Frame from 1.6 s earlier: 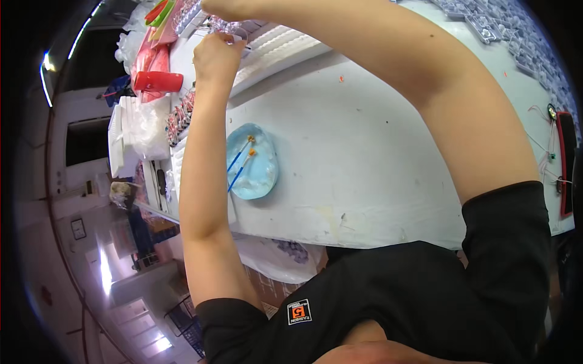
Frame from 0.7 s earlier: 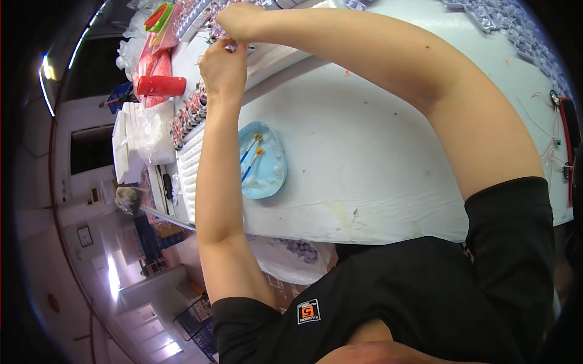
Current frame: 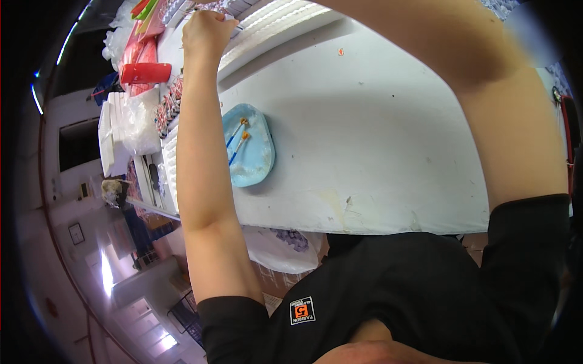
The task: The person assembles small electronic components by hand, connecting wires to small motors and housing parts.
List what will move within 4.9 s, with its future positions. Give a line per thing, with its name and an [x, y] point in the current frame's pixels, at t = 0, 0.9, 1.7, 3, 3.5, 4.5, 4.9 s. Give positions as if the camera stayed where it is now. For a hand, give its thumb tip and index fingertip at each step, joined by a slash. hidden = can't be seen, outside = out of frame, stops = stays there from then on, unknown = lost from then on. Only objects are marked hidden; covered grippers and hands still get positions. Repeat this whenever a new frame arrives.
grey motor housing assembly with wires: hidden [524, 155] [419, 32] hidden hidden hidden hidden
left hand: [232, 20]/[220, 18] [502, 163]/[514, 145] [418, 69]/outside outside outside [161, 20]/[157, 16] [159, 27]/[157, 24]
right hand: [253, 5]/[251, 1] [552, 197]/[557, 174] [440, 53]/[419, 17] [253, 8]/outside [244, 13]/[245, 7] [245, 16]/[248, 12] [244, 15]/[248, 13]

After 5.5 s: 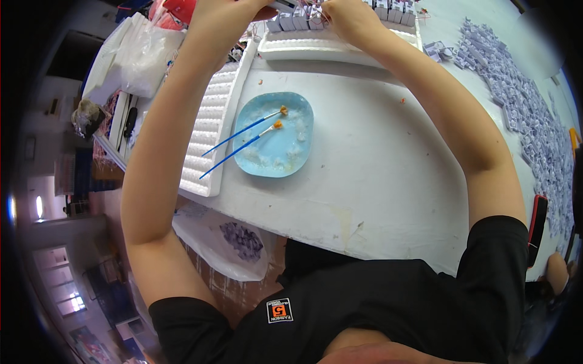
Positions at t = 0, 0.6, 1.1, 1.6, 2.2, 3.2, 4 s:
grey motor housing assembly with wires: [286, 5] [308, 6] [325, 8] [340, 15] [343, 17] [334, 14] [333, 17]
left hand: outside outside [325, 10]/outside [333, 14]/[317, 4] [336, 18]/[320, 5] [332, 21]/[315, 12] [331, 18]/[310, 15]
right hand: [328, 16]/[329, 21] [320, 5]/outside outside outside outside outside [410, 28]/[408, 24]

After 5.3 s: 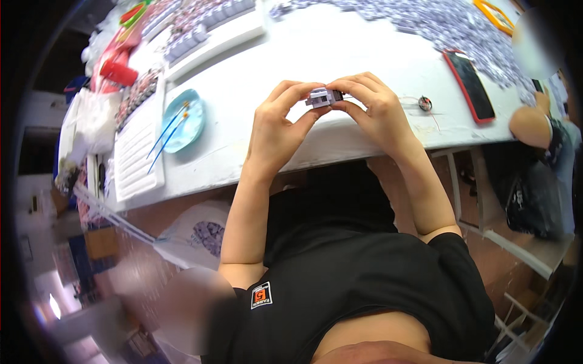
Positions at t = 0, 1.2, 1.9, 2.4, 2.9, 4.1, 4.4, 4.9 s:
grey motor housing assembly with wires: [322, 97] [199, 16] [179, 7] [187, 23] [188, 28] [189, 34] [192, 33] [196, 31]
left hand: [319, 109]/[321, 87] [188, 21]/[184, 8] [168, 2]/outside [171, 24]/[165, 15] [172, 32]/[166, 23] [176, 36]/[168, 28] [180, 39]/[171, 31] [185, 32]/[178, 24]
right hand: [336, 104]/[332, 87] [215, 23]/[222, 16] [224, 28]/[219, 23] [219, 27]/[214, 26] [221, 28]/[215, 25] [221, 26]/[213, 21] [222, 27]/[214, 21] [219, 29]/[217, 28]

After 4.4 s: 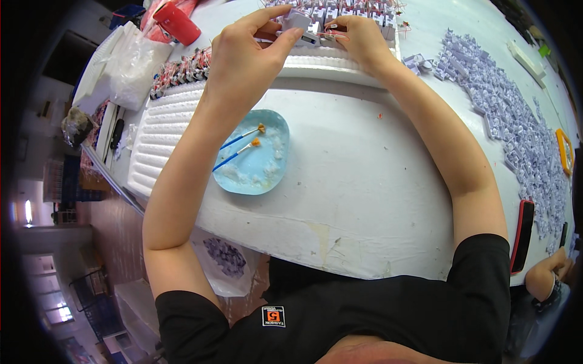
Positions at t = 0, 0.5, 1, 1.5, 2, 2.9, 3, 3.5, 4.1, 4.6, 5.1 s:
grey motor housing assembly with wires: [302, 27] [307, 28] [298, 25] [307, 24] [316, 23] [311, 29] [311, 30] [308, 30] [319, 24] [306, 12] hidden
left hand: [295, 35]/[285, 14] [307, 30]/[299, 9] [295, 27]/[286, 7] outside [328, 32]/[315, 16] [320, 28]/[307, 20] [324, 28]/[309, 22] [319, 33]/[307, 25] [322, 35]/[311, 24] [310, 35]/[296, 35] [338, 38]/[329, 30]
right hand: [334, 36]/[328, 23] [330, 37]/[327, 34] [328, 39]/[322, 34] [326, 21]/[329, 22] [328, 18]/[330, 16] [317, 22]/[320, 23] [320, 12]/[315, 12] [317, 11]/outside [318, 7]/outside [309, 10]/outside [342, 6]/outside

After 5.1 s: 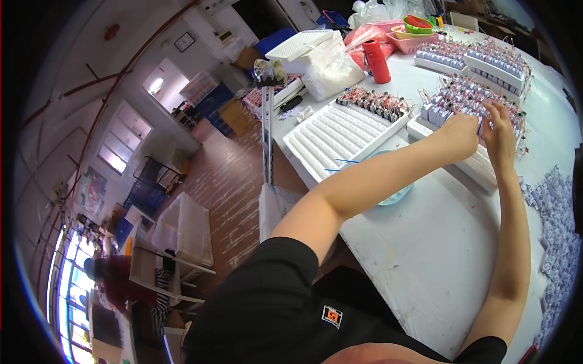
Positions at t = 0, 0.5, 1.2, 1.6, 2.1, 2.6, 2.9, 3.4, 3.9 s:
left hand: [474, 139]/[471, 131] [441, 269]/[457, 254] [439, 264]/[455, 253] [438, 267]/[453, 257] [442, 264]/[455, 254] [444, 269]/[458, 263] [448, 271]/[461, 264] [447, 279]/[460, 272] [436, 292]/[447, 289]
right hand: [486, 116]/[485, 101] [504, 126]/[502, 109] [478, 129]/[473, 122] [470, 134]/[471, 127] [481, 126]/[479, 115] [466, 151]/[468, 130] [453, 122]/[454, 110] [434, 122]/[434, 102] [516, 261]/[527, 235]

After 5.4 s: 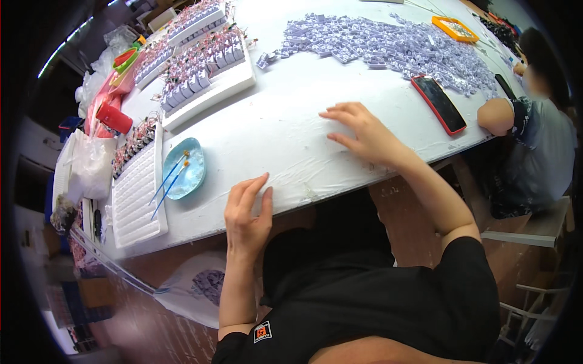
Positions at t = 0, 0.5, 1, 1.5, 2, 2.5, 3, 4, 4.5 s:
grey plastic housing half: hidden hidden [322, 79] [280, 126] [280, 126] [280, 126] [280, 126] [263, 119] [259, 114]
grey plastic housing half: hidden hidden hidden [281, 139] [281, 139] [281, 139] [281, 139] [273, 121] [274, 112]
grey plastic housing half: hidden hidden hidden hidden [309, 58] [298, 104] [298, 104] [298, 104] [298, 109]
grey plastic housing half: hidden hidden hidden hidden hidden [321, 105] [316, 102] [327, 114] [315, 130]
left hand: [267, 190]/[266, 175] [271, 185]/[263, 165] [268, 183]/[261, 165] [263, 181]/[257, 162] [265, 183]/[259, 168] [260, 181]/[257, 166] [289, 143]/[274, 121] [259, 130]/[272, 108] [254, 125]/[259, 102]
right hand: [332, 136]/[323, 115] [336, 69]/[339, 47] [323, 108]/[319, 85] [311, 61]/[310, 43] [314, 82]/[313, 64] [322, 86]/[309, 73] [300, 113]/[306, 82] [336, 110]/[324, 104] [307, 107]/[301, 102]

